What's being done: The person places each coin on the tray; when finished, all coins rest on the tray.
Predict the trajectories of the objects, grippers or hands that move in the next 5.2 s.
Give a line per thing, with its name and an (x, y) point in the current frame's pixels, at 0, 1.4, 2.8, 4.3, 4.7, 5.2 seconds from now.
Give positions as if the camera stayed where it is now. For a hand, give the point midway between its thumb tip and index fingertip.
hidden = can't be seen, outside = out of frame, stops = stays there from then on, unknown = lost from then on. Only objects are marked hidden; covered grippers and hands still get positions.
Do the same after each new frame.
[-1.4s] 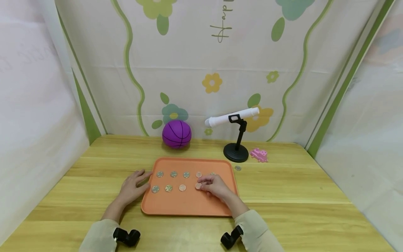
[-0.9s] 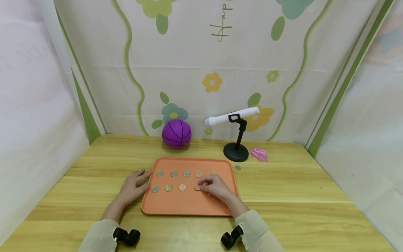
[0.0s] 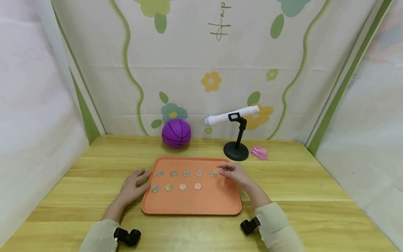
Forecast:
silver coin: (238, 167) (238, 167) (240, 168) (233, 165) (221, 172) (214, 183)
right hand: (219, 171) (242, 165) (241, 169) (232, 164) (221, 171) (214, 183)

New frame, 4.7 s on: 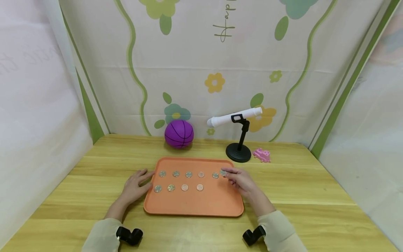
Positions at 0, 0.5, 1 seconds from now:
silver coin: (224, 173) (216, 184) (217, 188)
right hand: (224, 172) (217, 184) (217, 188)

